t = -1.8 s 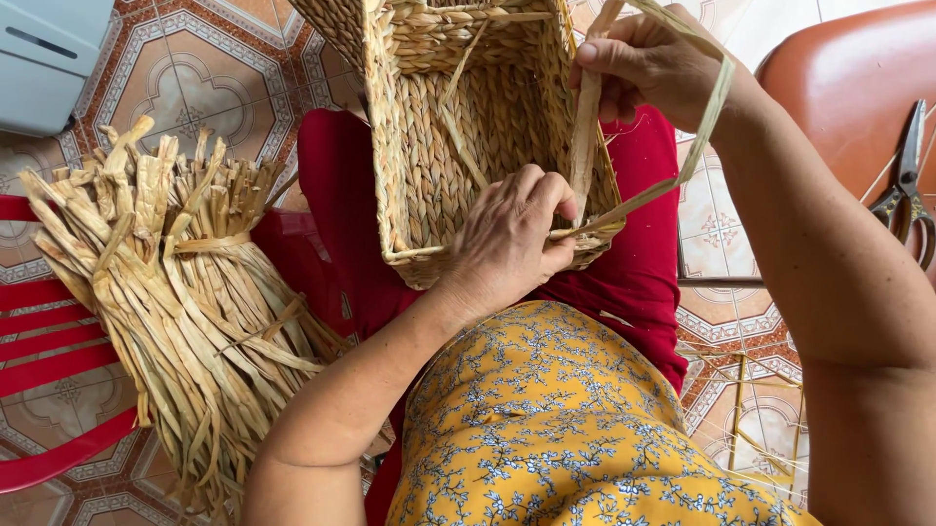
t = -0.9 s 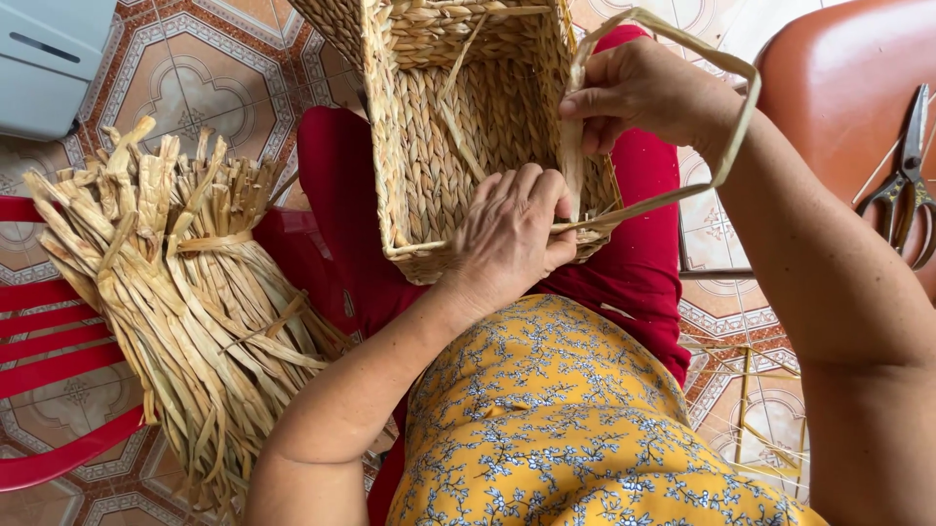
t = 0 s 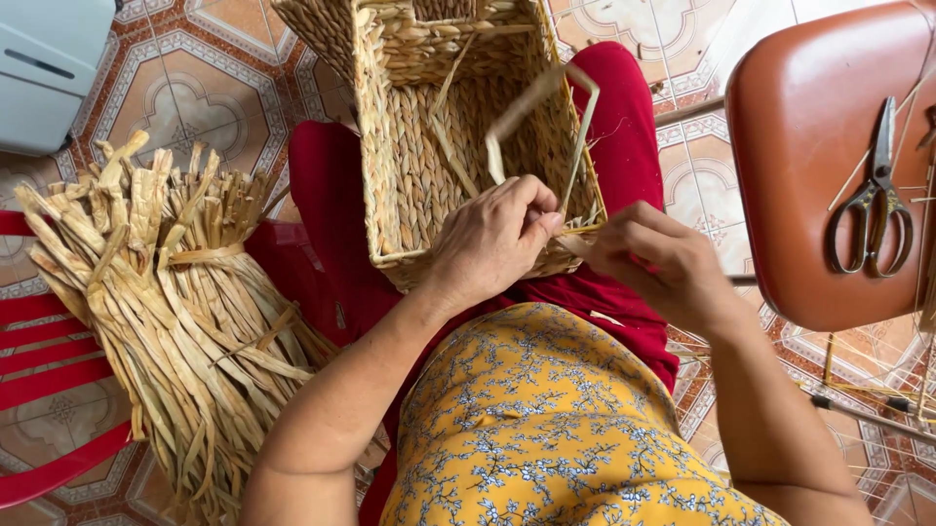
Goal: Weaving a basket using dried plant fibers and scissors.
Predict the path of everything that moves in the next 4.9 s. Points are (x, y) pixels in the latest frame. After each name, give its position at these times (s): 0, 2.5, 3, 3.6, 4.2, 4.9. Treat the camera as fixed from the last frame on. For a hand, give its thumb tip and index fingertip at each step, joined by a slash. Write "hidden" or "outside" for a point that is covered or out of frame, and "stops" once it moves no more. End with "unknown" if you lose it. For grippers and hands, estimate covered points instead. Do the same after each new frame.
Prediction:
long dried fiber strand: (563, 70) hidden (743, 101) (698, 58) (720, 58) (578, 38)
left hand: (558, 215)/(543, 213) (591, 243)/(574, 231) (580, 241)/(562, 224) (573, 243)/(560, 217) (574, 240)/(556, 226) (566, 220)/(549, 223)

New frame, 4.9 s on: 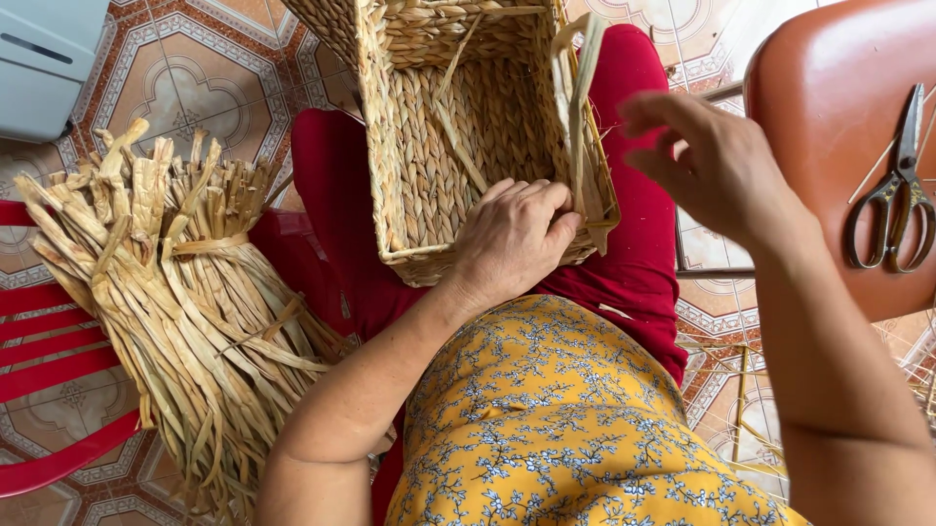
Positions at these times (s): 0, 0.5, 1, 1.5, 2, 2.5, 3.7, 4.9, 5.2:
long dried fiber strand: (592, 26) (598, 245) (723, 326) (722, 371) (711, 205) (701, 39) (737, 65) (685, 63) (674, 57)
left hand: (577, 217)/(559, 219) (573, 220)/(555, 224) (570, 215)/(552, 222) (588, 219)/(571, 218) (589, 240)/(570, 229) (589, 233)/(568, 219) (587, 240)/(574, 228) stops
right hand: (623, 171)/(617, 147) (698, 336)/(720, 337) (623, 283)/(618, 268) (844, 465)/(806, 438) unknown

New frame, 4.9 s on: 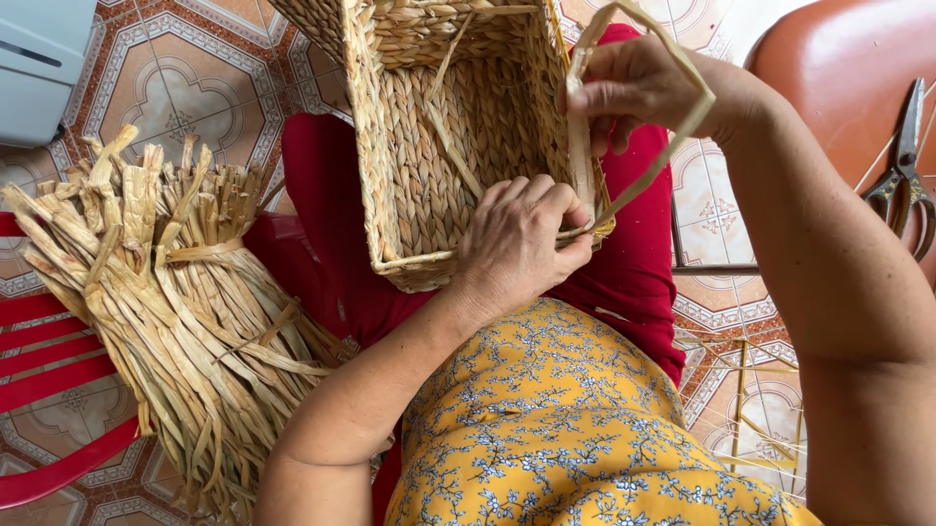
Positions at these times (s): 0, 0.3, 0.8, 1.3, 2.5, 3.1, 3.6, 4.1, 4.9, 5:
long dried fiber strand: (676, 56) (664, 50) (623, 53) (593, 55) (753, 347) (732, 339) hidden hidden (673, 71) (658, 69)
left hand: (587, 238)/(569, 220) (583, 242)/(571, 213) (583, 216)/(567, 211) (576, 217)/(560, 216) (573, 216)/(554, 221) (579, 235)/(576, 225) (585, 234)/(569, 221) (592, 236)/(578, 232) (584, 234)/(577, 211) (577, 239)/(579, 211)
right hand: (578, 95)/(572, 112) (575, 128)/(581, 136) (641, 190)/(641, 177) (670, 181)/(667, 181) (612, 299)/(612, 261) (809, 356)/(774, 336) unknown

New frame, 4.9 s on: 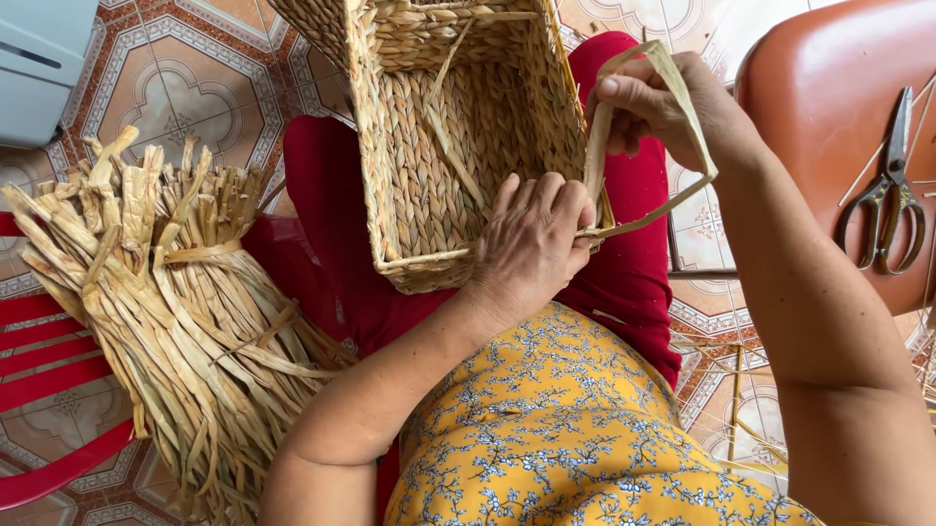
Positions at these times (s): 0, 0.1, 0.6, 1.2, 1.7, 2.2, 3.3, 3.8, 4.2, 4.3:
long dried fiber strand: (673, 80) (658, 79) (588, 77) (754, 357) (726, 264) (768, 159) (726, 85) (641, 96) (588, 111) (632, 79)
left hand: (585, 238)/(579, 216) (577, 243)/(580, 216) (598, 215)/(578, 216) (588, 213)/(563, 220) (590, 236)/(573, 217) (575, 236)/(569, 225) (582, 232)/(572, 213) (599, 239)/(589, 217) (599, 223)/(586, 218) (599, 224)/(585, 218)
right hand: (609, 81)/(603, 106) (599, 92)/(598, 123) (627, 246)/(620, 229) (693, 287)/(708, 246) (805, 266)/(742, 273) (866, 123)/(828, 158) (647, 60)/(624, 78) (579, 142)/(593, 166) (602, 252)/(616, 237) (597, 246)/(620, 230)

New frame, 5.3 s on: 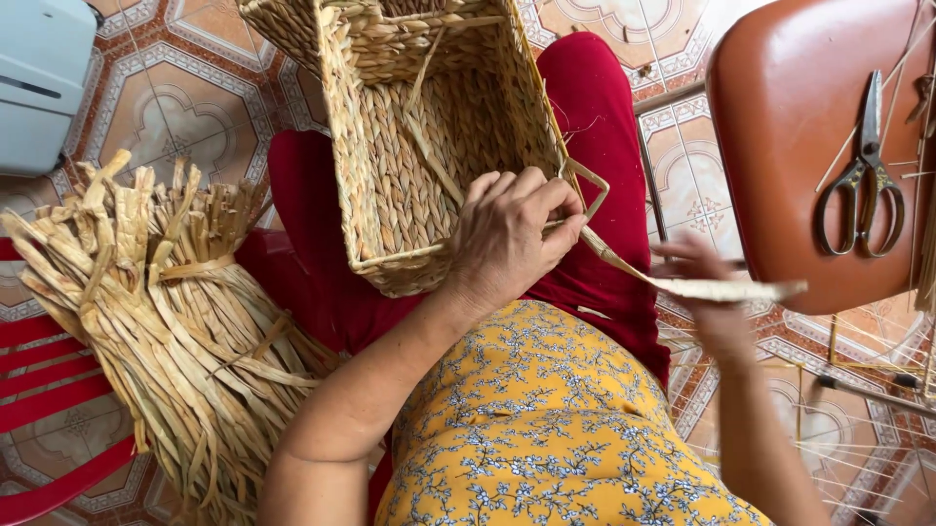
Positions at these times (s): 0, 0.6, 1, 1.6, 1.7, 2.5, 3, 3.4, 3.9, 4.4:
rectangular woven basket with unfinished rim: (439, 140) (437, 142) (437, 141) (440, 141) (439, 141) (391, 223) (394, 217) (423, 184) (418, 184) (411, 182)
long dried fiber strand: (651, 281) (644, 274) (686, 274) (752, 297) (753, 303) (518, 89) (500, 133) (515, 138) (449, 62) (454, 45)
left hand: (580, 222)/(564, 217) (576, 183)/(570, 177) (567, 208)/(562, 198) (572, 239)/(557, 228) (568, 240)/(553, 232) (401, 296)/(395, 288) (262, 203)/(291, 212) (308, 225)/(303, 203) (321, 217)/(307, 208) (344, 236)/(325, 230)
right hand: (674, 286)/(696, 238) (657, 271)/(612, 289) (774, 252)/(718, 310) outside/(851, 368) outside/(855, 379) (565, 7)/(546, 1) (561, 88)/(550, 100) (600, 104)/(581, 108) outside (503, 0)/outside

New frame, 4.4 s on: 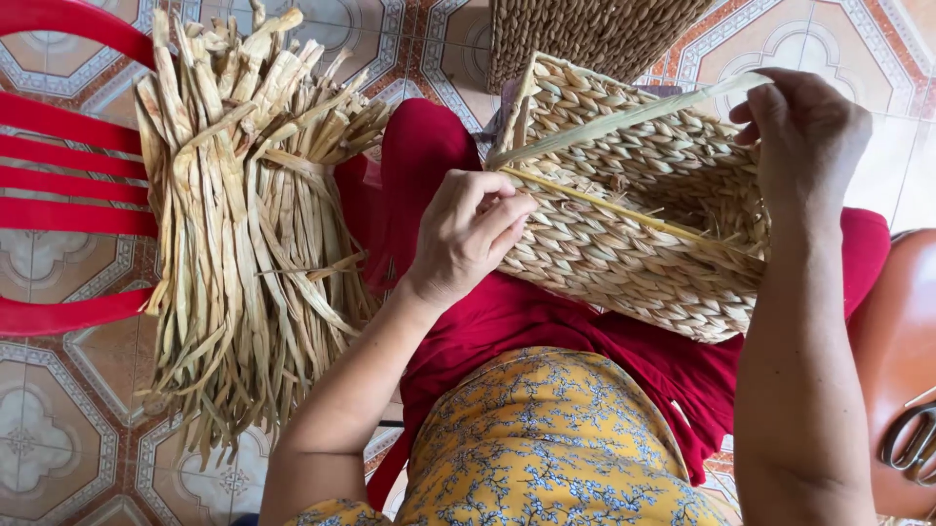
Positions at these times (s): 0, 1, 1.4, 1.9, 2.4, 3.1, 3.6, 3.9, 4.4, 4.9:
rectangular woven basket with unfinished rim: (636, 202) (638, 198) (654, 200) (659, 202) (659, 199) (664, 203) (665, 202) (663, 202) (672, 202) (664, 205)
long dried fiber strand: (695, 98) (720, 85) (657, 49) (623, 46) (628, 45) (616, 37) (609, 33) (575, 36) (605, 91) (460, 300)
left hand: (526, 209)/(528, 198) (513, 172)/(509, 143) (526, 178)/(513, 164) (524, 188)/(515, 162) (523, 177)/(522, 167) (531, 179)/(530, 166) (528, 183)/(525, 151) (505, 182)/(518, 147) (523, 164)/(531, 150) (518, 160)/(517, 147)
right hand: (771, 90)/(760, 72) (806, 72)/(790, 83) (690, 44)/(671, 52) (646, 47)/(629, 64) (646, 48)/(632, 66) (631, 40)/(610, 60) (611, 53)/(593, 75) (584, 80)/(569, 98) (539, 215)/(540, 180) (532, 260)/(485, 236)

